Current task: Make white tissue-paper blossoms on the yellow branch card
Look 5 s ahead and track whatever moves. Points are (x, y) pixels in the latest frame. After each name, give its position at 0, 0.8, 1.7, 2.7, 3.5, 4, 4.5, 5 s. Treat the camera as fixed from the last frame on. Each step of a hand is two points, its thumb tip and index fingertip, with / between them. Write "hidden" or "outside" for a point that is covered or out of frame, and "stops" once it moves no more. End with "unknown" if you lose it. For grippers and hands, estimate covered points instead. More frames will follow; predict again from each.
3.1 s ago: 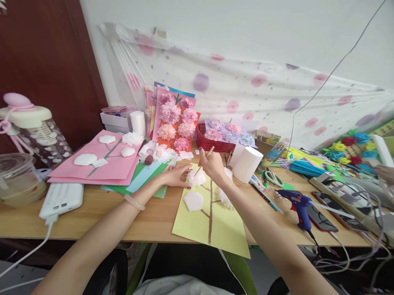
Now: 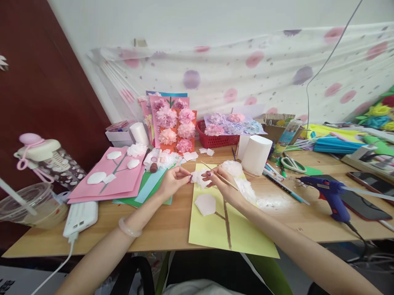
thin wooden stick: (220, 175) (216, 181) (213, 182) (218, 179) (213, 183) (216, 184) (219, 182) (221, 181)
small white tissue piece: (196, 176) (199, 180) (199, 181) (199, 180) (199, 178) (199, 181) (202, 182) (203, 179)
left hand: (193, 177)/(188, 176) (197, 185)/(196, 176) (198, 188)/(195, 174) (199, 182)/(196, 181) (197, 179)/(197, 179) (199, 184)/(198, 183) (197, 185)/(203, 184) (202, 183)/(199, 177)
right hand: (208, 172)/(208, 178) (204, 183)/(207, 181) (203, 188)/(206, 183) (205, 181)/(212, 180) (203, 187)/(204, 188) (203, 184)/(209, 184) (205, 181)/(212, 182) (208, 178)/(217, 183)

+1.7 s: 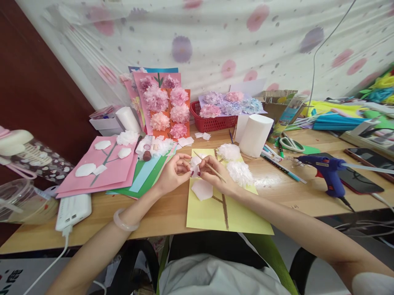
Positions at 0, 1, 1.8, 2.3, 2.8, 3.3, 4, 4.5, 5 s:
thin wooden stick: (210, 167) (215, 164) (209, 169) (213, 169) (216, 167) (218, 166) (216, 167) (225, 155) (223, 159)
left hand: (194, 174)/(191, 160) (195, 168)/(192, 167) (192, 166)/(193, 165) (195, 170)/(194, 169) (193, 171)/(199, 170) (198, 169)/(194, 163) (199, 165)/(193, 162) (191, 163)/(188, 161) (196, 166)/(194, 164)
right hand: (199, 174)/(202, 169) (201, 167)/(208, 166) (199, 173)/(201, 174) (199, 170)/(206, 170) (202, 167)/(209, 167) (204, 164)/(214, 168) (203, 164)/(211, 171) (228, 143)/(211, 156) (230, 141)/(217, 164)

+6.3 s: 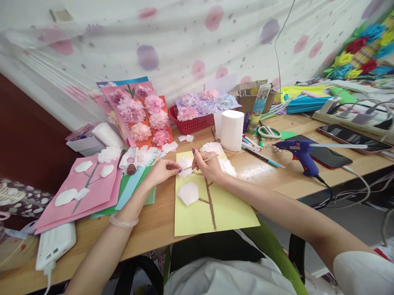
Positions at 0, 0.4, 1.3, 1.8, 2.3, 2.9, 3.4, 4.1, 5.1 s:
thin wooden stick: (198, 163) (195, 166) (176, 154) (200, 148) (204, 145) (205, 144) (225, 146) (202, 160) (198, 168)
small white tissue piece: (182, 170) (179, 173) (175, 173) hidden hidden hidden hidden hidden hidden
small white tissue piece: hidden hidden hidden hidden hidden (130, 153) (180, 164) (182, 168) (181, 172)
left hand: (181, 171)/(182, 171) (183, 180)/(178, 162) (182, 183)/(180, 159) (169, 168)/(170, 153) (129, 159)/(130, 157) (129, 154)/(132, 155) (179, 165)/(177, 167) (179, 169)/(178, 171) (185, 183)/(178, 157)
right hand: (193, 150)/(193, 170) (186, 155)/(190, 174) (165, 142)/(174, 160) (200, 134)/(198, 148) (207, 137)/(204, 144) (208, 132)/(202, 143) (230, 120)/(231, 143) (205, 141)/(204, 162) (190, 159)/(194, 173)

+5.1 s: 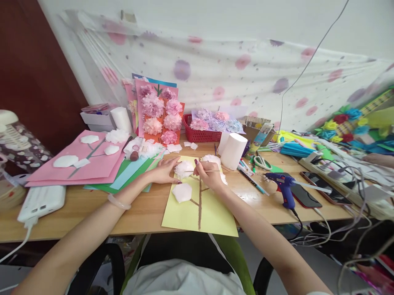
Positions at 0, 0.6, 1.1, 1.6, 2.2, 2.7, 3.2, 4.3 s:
thin wooden stick: (200, 171) (188, 154) (199, 160) (198, 169) (202, 170) (203, 177) (203, 174) (210, 163)
small white tissue piece: hidden hidden hidden hidden hidden hidden (153, 143) (182, 163)
left hand: (181, 183)/(181, 158) (181, 183)/(183, 157) (182, 183)/(181, 157) (182, 183)/(182, 158) (149, 146)/(149, 141) (147, 146)/(150, 138) (152, 142)/(152, 136) (181, 163)/(185, 162)
right hand: (196, 161)/(194, 175) (182, 149)/(184, 164) (193, 147)/(192, 165) (196, 156)/(190, 171) (206, 157)/(195, 172) (200, 165)/(193, 178) (202, 162)/(194, 176) (213, 152)/(203, 161)

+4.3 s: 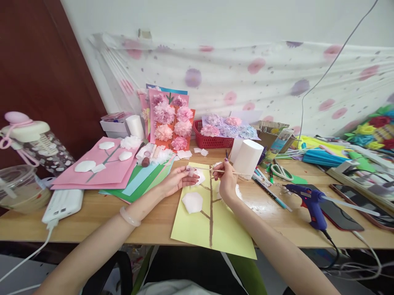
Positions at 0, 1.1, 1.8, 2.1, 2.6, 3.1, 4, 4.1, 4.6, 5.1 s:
thin wooden stick: (222, 171) (221, 171) (220, 173) (219, 174) (219, 172) (221, 173) (224, 170) (224, 170) (215, 175) (213, 173)
small white tissue piece: (191, 170) (191, 170) (192, 173) (190, 174) (190, 173) (191, 174) (190, 168) (189, 167) (176, 157) (191, 174)
left hand: (191, 171)/(195, 170) (192, 170)/(196, 168) (194, 170)/(194, 173) (193, 171)/(196, 173) (194, 179)/(197, 172) (193, 179)/(197, 170) (190, 170)/(190, 164) (189, 168)/(188, 163) (177, 158)/(176, 155) (191, 177)/(194, 174)

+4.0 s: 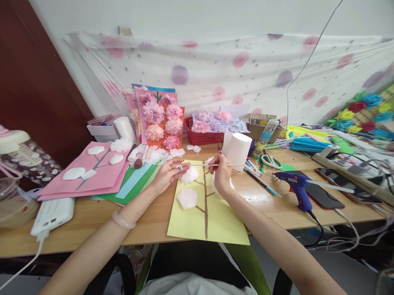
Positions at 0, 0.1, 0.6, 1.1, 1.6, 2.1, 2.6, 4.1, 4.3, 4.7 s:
thin wooden stick: (215, 165) (215, 164) (207, 170) (205, 168) (208, 169) (207, 168) (207, 167) (205, 169) (205, 169) (208, 170)
small white tissue piece: (182, 166) (181, 165) (168, 156) (184, 171) (186, 172) (185, 173) (185, 173) (185, 175) stops
left hand: (183, 168)/(182, 162) (182, 166)/(180, 161) (169, 157)/(168, 154) (184, 174)/(187, 170) (185, 174)/(184, 168) (185, 176)/(185, 170) (184, 177)/(183, 172) (183, 180)/(181, 177) (183, 180)/(182, 176) (183, 179)/(180, 174)
right hand: (220, 153)/(210, 165) (220, 153)/(211, 165) (209, 155)/(204, 171) (208, 155)/(202, 169) (210, 153)/(204, 171) (209, 154)/(202, 171) (210, 153)/(202, 169) (206, 155)/(200, 170) (207, 155)/(201, 170) (208, 156)/(202, 173)

